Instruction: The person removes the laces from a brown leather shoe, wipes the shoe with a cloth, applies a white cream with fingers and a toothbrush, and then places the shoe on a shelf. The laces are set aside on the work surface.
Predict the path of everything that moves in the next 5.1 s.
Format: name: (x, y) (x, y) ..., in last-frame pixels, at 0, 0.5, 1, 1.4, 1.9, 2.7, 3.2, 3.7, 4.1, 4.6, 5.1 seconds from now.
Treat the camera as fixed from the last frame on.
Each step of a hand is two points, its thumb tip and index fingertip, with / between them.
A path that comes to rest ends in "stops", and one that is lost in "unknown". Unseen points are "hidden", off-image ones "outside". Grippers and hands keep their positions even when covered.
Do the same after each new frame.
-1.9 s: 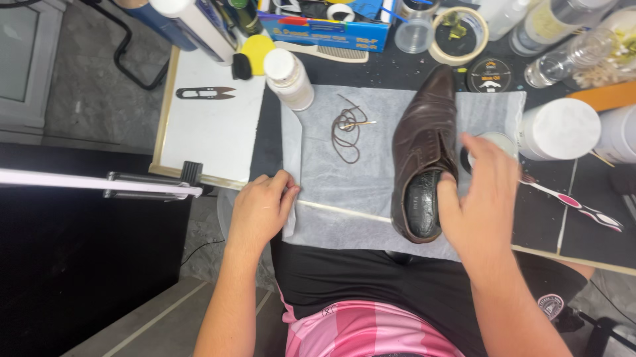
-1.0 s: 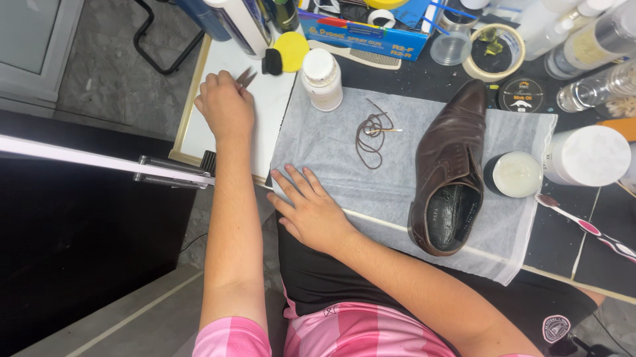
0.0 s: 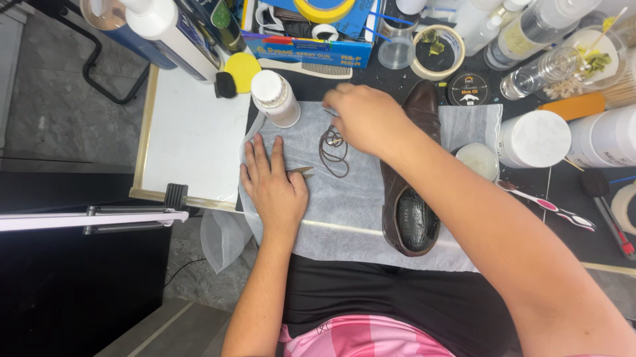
black thread snips: (294, 172) (281, 165) stops
blue drink tumbler: (127, 34) (127, 34) (127, 34) (111, 26) (97, 64) outside outside (454, 349) (439, 337) (256, 336) (93, 109)
left hand: (292, 176)/(277, 140) (267, 131)/(265, 115) (226, 113)/(217, 104) (160, 53)/(74, 5) (155, 68)/(69, 67) (389, 350)/(347, 293) outside outside outside (329, 281)/(232, 215) (164, 101)/(69, 90)
right hand: (335, 122)/(329, 106) (318, 112)/(319, 103) (354, 143)/(357, 124) (408, 251)/(398, 231) (427, 246)/(419, 234) (506, 229)/(506, 223) (480, 238)/(478, 231) (478, 237)/(476, 230) (478, 239)/(476, 231) (476, 231)/(475, 224) (475, 227)/(473, 222)

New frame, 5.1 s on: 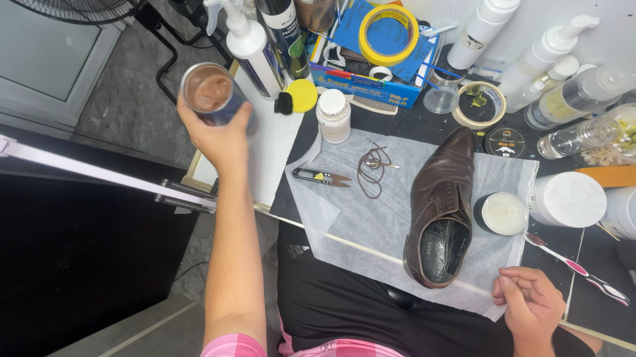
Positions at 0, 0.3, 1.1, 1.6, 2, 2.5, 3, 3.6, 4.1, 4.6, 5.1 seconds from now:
brown leather shoe: (440, 207) (440, 207) (440, 207) (440, 207) (440, 207) (448, 204) (426, 205) (402, 216) (400, 211) (408, 214) (408, 210)
blue drink tumbler: (216, 99) (215, 65) (234, 40) (248, 47) stops
left hand: (248, 105)/(184, 85) (240, 76)/(181, 60) (252, 62)/(209, 34) (243, 67)/(206, 45) (426, 230)/(412, 200) (442, 216)/(440, 211) (448, 271)/(436, 255) (384, 264)/(388, 270) (384, 260)/(390, 265) (400, 255)/(392, 232) (382, 210)/(393, 195)
right hand: (505, 278)/(504, 273) (505, 280)/(504, 273) (501, 280)/(500, 274) (501, 277)/(501, 271) (473, 267)/(475, 260) (461, 267)/(467, 263) (475, 277)/(478, 272) (410, 266)/(439, 205) (406, 237)/(428, 185) (445, 256)/(454, 219) (439, 241)/(444, 200)

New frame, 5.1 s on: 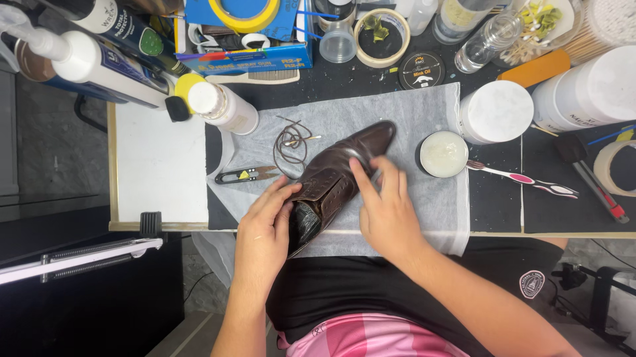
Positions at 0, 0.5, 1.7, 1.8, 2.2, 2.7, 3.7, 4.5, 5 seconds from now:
brown leather shoe: (328, 184) (332, 187) (327, 185) (327, 186) (329, 184) (320, 193) (317, 191) (310, 196) (310, 195)
left hand: (290, 201)/(296, 181) (350, 225)/(330, 188) (341, 221)/(326, 179) (340, 220)/(325, 178) (342, 220)/(327, 176) (310, 227)/(308, 181) (310, 214)/(310, 178) (314, 188)/(300, 171) (313, 181)/(301, 169)
right hand: (368, 203)/(356, 162) (434, 188)/(449, 150) (370, 189)/(367, 145) (371, 187)/(371, 141) (361, 202)/(368, 150) (369, 219)/(375, 168) (430, 190)/(434, 161) (365, 196)/(363, 160) (350, 202)/(350, 166)

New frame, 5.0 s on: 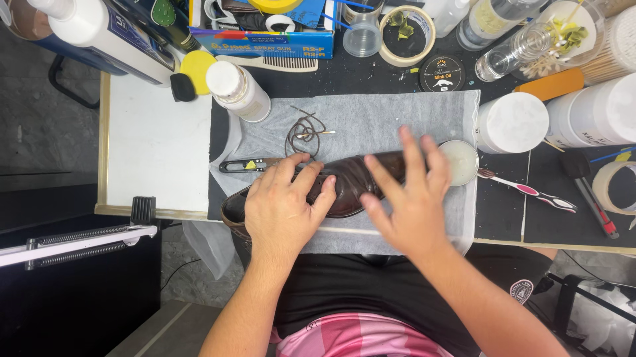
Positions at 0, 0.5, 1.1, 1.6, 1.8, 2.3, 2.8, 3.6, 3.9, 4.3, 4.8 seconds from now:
brown leather shoe: (320, 190) (320, 188) (320, 184) (318, 183) (320, 188) (322, 186) (317, 183) (317, 178) (316, 178) (315, 178) (340, 192)
left hand: (331, 178)/(318, 164) (328, 174)/(314, 162) (324, 165)/(312, 154) (324, 167)/(312, 157) (327, 174)/(316, 161) (330, 171)/(317, 161) (320, 163)/(311, 154) (316, 153)/(306, 143) (314, 153)/(305, 142) (316, 155)/(306, 143) (357, 199)/(332, 174)
right hand: (364, 201)/(368, 164) (383, 205)/(385, 172) (381, 200)/(387, 171) (394, 188)/(406, 157) (382, 203)/(391, 172) (374, 209)/(388, 170) (376, 206)/(390, 170) (362, 211)/(378, 171) (359, 212)/(374, 171) (379, 182)/(402, 137) (368, 196)/(385, 151)

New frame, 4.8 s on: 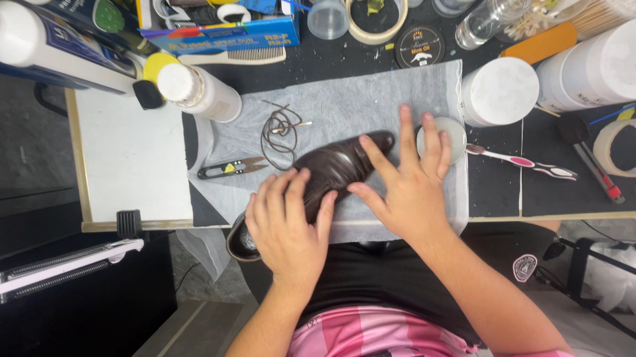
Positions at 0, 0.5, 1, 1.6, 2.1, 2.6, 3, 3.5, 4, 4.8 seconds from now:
brown leather shoe: (313, 188) (316, 191) (300, 184) (317, 203) (312, 199) (310, 200) (305, 200) (308, 194) stops
left hand: (332, 194)/(301, 170) (320, 231)/(293, 173) (309, 222)/(291, 176) (338, 235)/(295, 177) (340, 228)/(292, 168) (335, 227)/(290, 168) (333, 227)/(283, 159) (333, 226)/(287, 154) (330, 224)/(281, 148) (329, 226)/(284, 154)
right hand: (345, 188)/(358, 140) (421, 177)/(439, 141) (410, 182)/(423, 150) (348, 198)/(356, 158) (352, 186)/(367, 152) (335, 193)/(349, 160) (356, 194)/(358, 156) (347, 195)/(345, 151) (336, 197)/(362, 143) (355, 179)/(386, 134)

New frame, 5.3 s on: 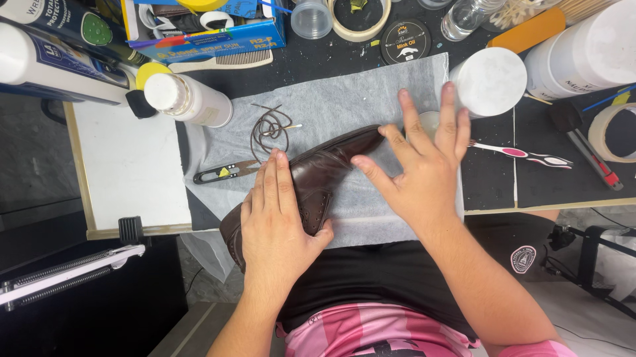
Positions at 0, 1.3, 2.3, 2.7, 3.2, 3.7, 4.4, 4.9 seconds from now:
brown leather shoe: (301, 188) (299, 173) (287, 179) (293, 170) (312, 166) (314, 162) stops
left hand: (327, 224)/(276, 154) (317, 213)/(267, 134) (312, 230)/(274, 144) (295, 210)/(272, 148) (319, 203)/(298, 142) stops
right hand: (351, 162)/(379, 136) (364, 192)/(361, 140) (360, 187)/(341, 141) (376, 197)/(367, 177) (412, 338)/(420, 340) outside/(444, 350) (429, 178)/(436, 139) (421, 177)/(430, 145)

